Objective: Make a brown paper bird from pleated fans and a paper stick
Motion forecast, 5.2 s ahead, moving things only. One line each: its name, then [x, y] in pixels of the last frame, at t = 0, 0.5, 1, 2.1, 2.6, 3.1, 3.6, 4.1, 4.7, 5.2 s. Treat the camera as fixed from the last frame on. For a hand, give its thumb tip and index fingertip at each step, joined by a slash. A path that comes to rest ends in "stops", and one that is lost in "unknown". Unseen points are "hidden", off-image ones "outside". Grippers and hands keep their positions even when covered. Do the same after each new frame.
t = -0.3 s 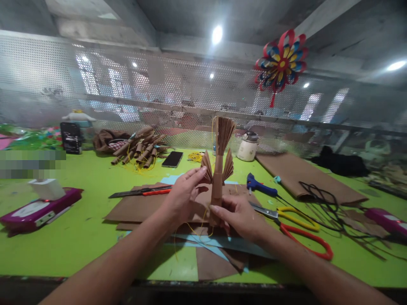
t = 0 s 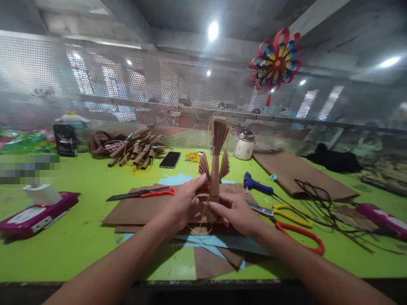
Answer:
brown pleated paper bird: [215, 175] [210, 174] [203, 160] [209, 167] [214, 171] [204, 170] [205, 169] [204, 172] stops
blue hot glue gun: [254, 184] [254, 184] [254, 184] [254, 184] [254, 184] [254, 184] [254, 184] [251, 182] [257, 169] [234, 173]
left hand: [206, 178]/[211, 185] [217, 186]/[220, 192] [211, 171]/[208, 177] [207, 176]/[211, 188] [212, 180]/[213, 193] [206, 178]/[206, 185] [207, 177]/[205, 183] [198, 176]/[205, 190] [203, 176]/[203, 185] [204, 177]/[204, 184]
right hand: [210, 204]/[209, 210] [208, 205]/[210, 214] [219, 189]/[218, 198] [227, 190]/[223, 188] [235, 176]/[230, 167] [232, 183]/[229, 186] [243, 172]/[242, 176] [258, 188]/[254, 186] [258, 175]/[254, 169] [239, 184]/[235, 189]

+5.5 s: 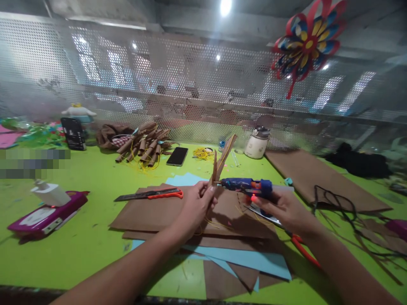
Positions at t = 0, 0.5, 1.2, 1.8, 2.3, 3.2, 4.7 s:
brown pleated paper bird: [215, 179] [215, 178] [215, 178] [215, 178] [214, 176] [234, 190] [230, 189]
blue hot glue gun: [248, 186] [248, 186] [249, 186] [249, 186] [249, 186] hidden [259, 191]
left hand: [218, 186]/[216, 191] [219, 187]/[217, 190] [218, 189]/[217, 190] [219, 189]/[217, 190] [218, 187]/[215, 188] [229, 204]/[232, 193] [234, 204]/[232, 204]
right hand: [253, 200]/[245, 199] [253, 199]/[252, 205] [254, 199]/[251, 204] [252, 199]/[250, 204] [255, 199]/[249, 199] [239, 197]/[238, 182] [233, 206]/[230, 206]

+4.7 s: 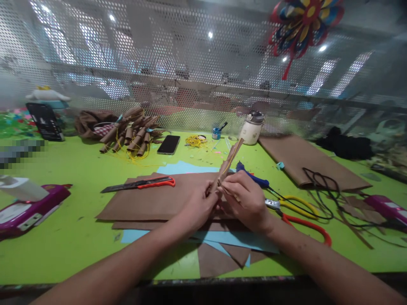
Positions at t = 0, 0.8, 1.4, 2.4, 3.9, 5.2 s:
brown pleated paper bird: [222, 175] [224, 172] [224, 175] [222, 174] [212, 170] [209, 164]
left hand: [226, 190]/[224, 190] [222, 196]/[228, 182] [225, 195]/[229, 186] [219, 196]/[228, 184] [219, 181]/[216, 187] [214, 176]/[216, 187]
right hand: [224, 192]/[221, 192] [223, 193]/[219, 192] [227, 194]/[221, 182] [221, 202]/[217, 183] [245, 167]/[246, 174] [268, 154]/[267, 175]

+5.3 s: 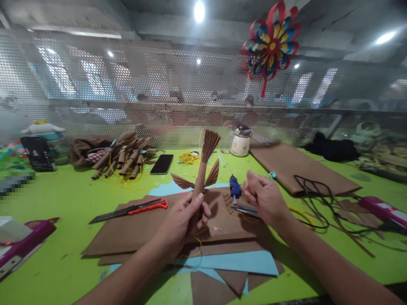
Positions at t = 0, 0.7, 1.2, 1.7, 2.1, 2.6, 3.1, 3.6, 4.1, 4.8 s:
brown pleated paper bird: [200, 184] [197, 182] [197, 182] [192, 177] [190, 178] [188, 180] [194, 182] stops
blue hot glue gun: [235, 188] [235, 188] [235, 188] [235, 188] [239, 189] [249, 173] [239, 185] [236, 186] [236, 187] [242, 184]
left hand: [204, 196]/[207, 207] [203, 194]/[200, 199] [205, 194]/[202, 197] [201, 190]/[198, 194] [195, 189]/[194, 195] [191, 188]/[194, 192] [195, 191]/[199, 198] [198, 193]/[201, 200] [198, 193]/[200, 200] [195, 191]/[200, 199]
right hand: [247, 174]/[252, 193] [245, 173]/[248, 182] [257, 164]/[257, 174] [267, 160]/[265, 167] [246, 196]/[241, 192] [250, 183]/[247, 178] [240, 197]/[240, 213] [237, 197]/[241, 215] [236, 199]/[241, 215] [246, 190]/[245, 188]

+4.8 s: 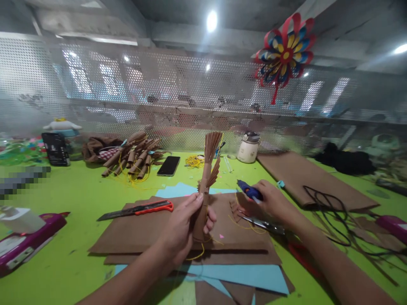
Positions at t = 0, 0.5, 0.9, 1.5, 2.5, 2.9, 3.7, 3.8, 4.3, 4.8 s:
brown pleated paper bird: [205, 186] [220, 193] [222, 197] [215, 193] [211, 193] [211, 192] [211, 191] [211, 191] [205, 190] [195, 183]
blue hot glue gun: [251, 191] [253, 202] stops
left hand: [204, 196]/[209, 204] [218, 207]/[219, 216] [221, 210]/[221, 216] [218, 206]/[217, 207] [216, 204]/[215, 209] [216, 204]/[216, 208] [217, 205]/[216, 208] [217, 205]/[215, 208] [213, 200]/[209, 203] [201, 193]/[199, 198]
right hand: [254, 198]/[252, 195] [249, 187]/[241, 182] [251, 197]/[245, 191] [234, 213]/[225, 203] [224, 226]/[215, 202] [223, 231]/[215, 202] [222, 231]/[214, 202] [222, 231]/[215, 202] [230, 221]/[228, 192] [256, 183]/[251, 195]

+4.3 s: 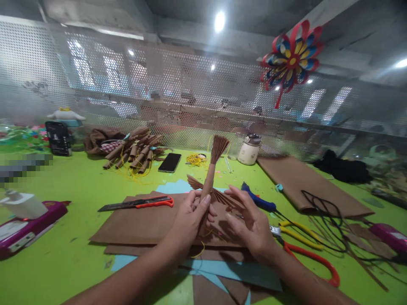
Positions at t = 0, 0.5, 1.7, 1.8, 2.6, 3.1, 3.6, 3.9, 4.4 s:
brown pleated paper bird: [207, 186] [197, 179] [205, 187] [206, 187] [207, 187] [197, 177] [185, 171] [148, 160] [122, 204]
left hand: [214, 196]/[210, 200] [203, 189]/[200, 194] [206, 193]/[216, 203] [208, 194]/[217, 203] [210, 194]/[215, 202] [201, 185]/[203, 188] [186, 177]/[189, 180] [147, 167]/[156, 168] [122, 227]/[120, 226]
right hand: [230, 217]/[230, 190] [257, 183]/[251, 194] [201, 226]/[194, 216] [203, 227]/[196, 211] [201, 231]/[202, 236] [193, 260]/[199, 277] unknown

